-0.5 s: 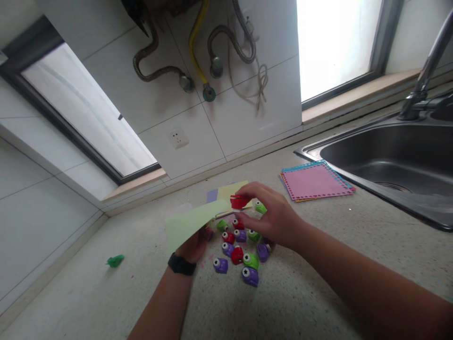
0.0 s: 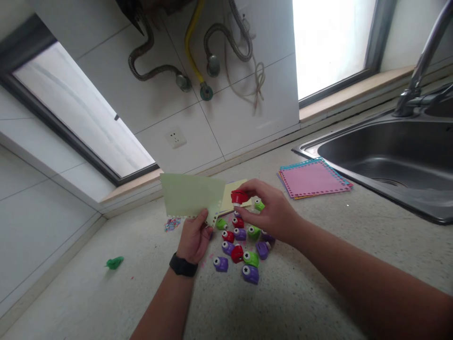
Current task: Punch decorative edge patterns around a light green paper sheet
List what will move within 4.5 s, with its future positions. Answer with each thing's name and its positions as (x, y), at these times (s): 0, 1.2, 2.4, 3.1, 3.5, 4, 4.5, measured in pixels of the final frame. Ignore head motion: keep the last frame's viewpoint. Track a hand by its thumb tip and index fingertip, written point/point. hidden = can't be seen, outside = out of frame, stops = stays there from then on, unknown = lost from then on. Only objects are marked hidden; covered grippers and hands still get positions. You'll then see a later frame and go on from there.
light green paper sheet: (193, 196) (203, 197) (209, 198) stops
red craft punch: (239, 196) (238, 201) (231, 213) stops
left hand: (207, 211)/(206, 205) (208, 215)/(210, 214) (211, 216)/(215, 210) (213, 217)/(217, 210) stops
right hand: (239, 208)/(238, 194) (236, 201)/(238, 204) (231, 205)/(242, 215) stops

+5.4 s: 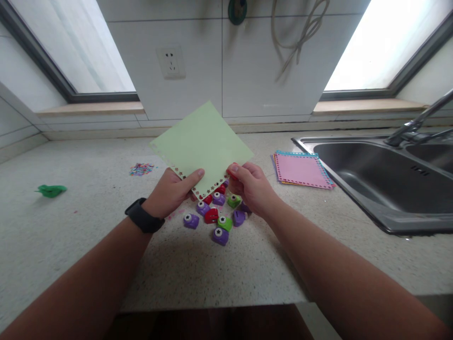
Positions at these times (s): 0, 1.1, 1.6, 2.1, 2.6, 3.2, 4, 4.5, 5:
light green paper sheet: (202, 149) (199, 149) (190, 147) (202, 151) (209, 155) (218, 142) (221, 140) (219, 140) (213, 143)
red craft punch: (232, 172) (243, 165) (238, 180) (232, 190) stops
left hand: (205, 171)/(209, 168) (199, 169)/(202, 170) (189, 164)/(195, 159) (194, 165)/(201, 169) (199, 170)/(208, 176) (176, 156)/(217, 171) (179, 162)/(225, 177) (183, 164)/(229, 182) (212, 179)/(225, 197)
right hand: (228, 165)/(235, 178) (245, 155)/(241, 169) (232, 184)/(237, 185) (233, 180)/(237, 185) (235, 163)/(234, 170) (244, 155)/(242, 162) (247, 152)/(243, 161) (246, 152)/(243, 161) (243, 154)/(239, 163)

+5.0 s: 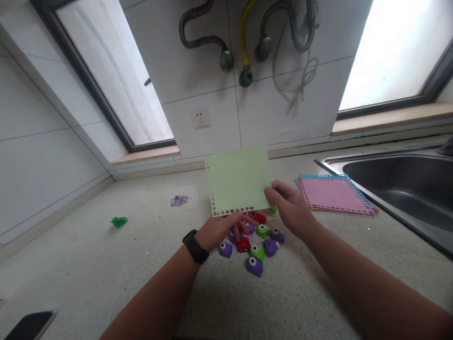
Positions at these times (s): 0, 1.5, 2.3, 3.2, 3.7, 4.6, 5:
light green paper sheet: (239, 180) (185, 169) (190, 199) (196, 201) (200, 206) (216, 230) (216, 220)
purple craft punch: (233, 237) (233, 237) hidden (225, 245) hidden hidden (258, 184)
left hand: (241, 211)/(254, 226) (202, 186)/(208, 192) (203, 219)/(211, 232) (205, 224)/(215, 238) (216, 239)/(216, 257) (208, 229)/(217, 221) (207, 222)/(214, 220)
right hand: (265, 188)/(263, 195) (248, 221)/(242, 219) (230, 237)/(235, 231) (221, 232)/(219, 232) (218, 219)/(223, 228) (243, 217)/(243, 221) (256, 190)/(253, 182)

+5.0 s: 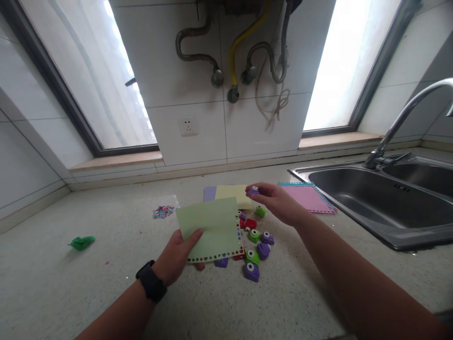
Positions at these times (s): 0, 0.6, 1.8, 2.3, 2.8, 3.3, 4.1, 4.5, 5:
light green paper sheet: (210, 230) (211, 232) (213, 232) (214, 233) (212, 238) stops
purple craft punch: (252, 192) (248, 201) (251, 207) (250, 208) (247, 217) (243, 221) stops
right hand: (251, 197)/(246, 190) (249, 210)/(248, 192) (249, 221)/(251, 203) (249, 221)/(249, 203) (245, 219)/(243, 220) (241, 217)/(252, 229) (238, 219)/(249, 231) stops

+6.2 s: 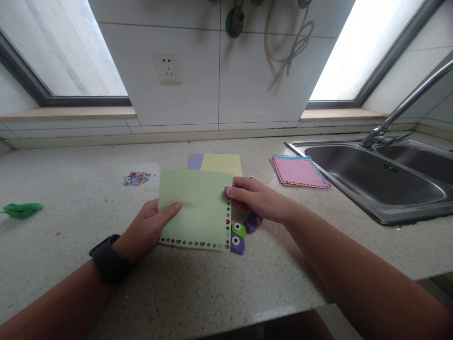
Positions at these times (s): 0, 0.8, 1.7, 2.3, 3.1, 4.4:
light green paper sheet: (195, 210) (196, 209) (196, 208) (195, 208) (196, 207) (173, 220)
purple craft punch: (228, 193) (228, 191) (229, 190) (228, 190) (228, 189) (241, 183)
left hand: (184, 204)/(189, 202) (183, 204)/(189, 202) (184, 204)/(189, 202) (183, 203)/(189, 201) (183, 203)/(188, 200) (164, 210)/(170, 207)
right hand: (226, 190)/(235, 201) (225, 189)/(235, 199) (225, 187)/(236, 199) (223, 187)/(235, 199) (224, 186)/(234, 197) (235, 182)/(235, 180)

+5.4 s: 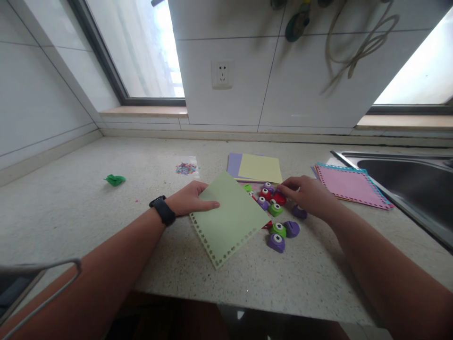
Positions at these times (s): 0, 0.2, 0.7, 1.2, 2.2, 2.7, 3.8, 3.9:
light green paper sheet: (226, 217) (226, 217) (226, 214) (228, 212) (215, 177) (209, 170) (212, 181) (212, 178)
left hand: (220, 206)/(222, 202) (219, 205)/(222, 202) (219, 204)/(222, 201) (219, 202)/(222, 199) (207, 177)/(211, 172) (204, 176)/(208, 168) (206, 181)/(207, 170) (207, 181)/(209, 169)
right hand: (278, 186)/(280, 190) (282, 186)/(281, 188) (282, 184)/(281, 185) (276, 185)/(273, 188) (291, 176)/(286, 175) (286, 183)/(285, 182) (247, 236)/(245, 214) (243, 235)/(245, 220)

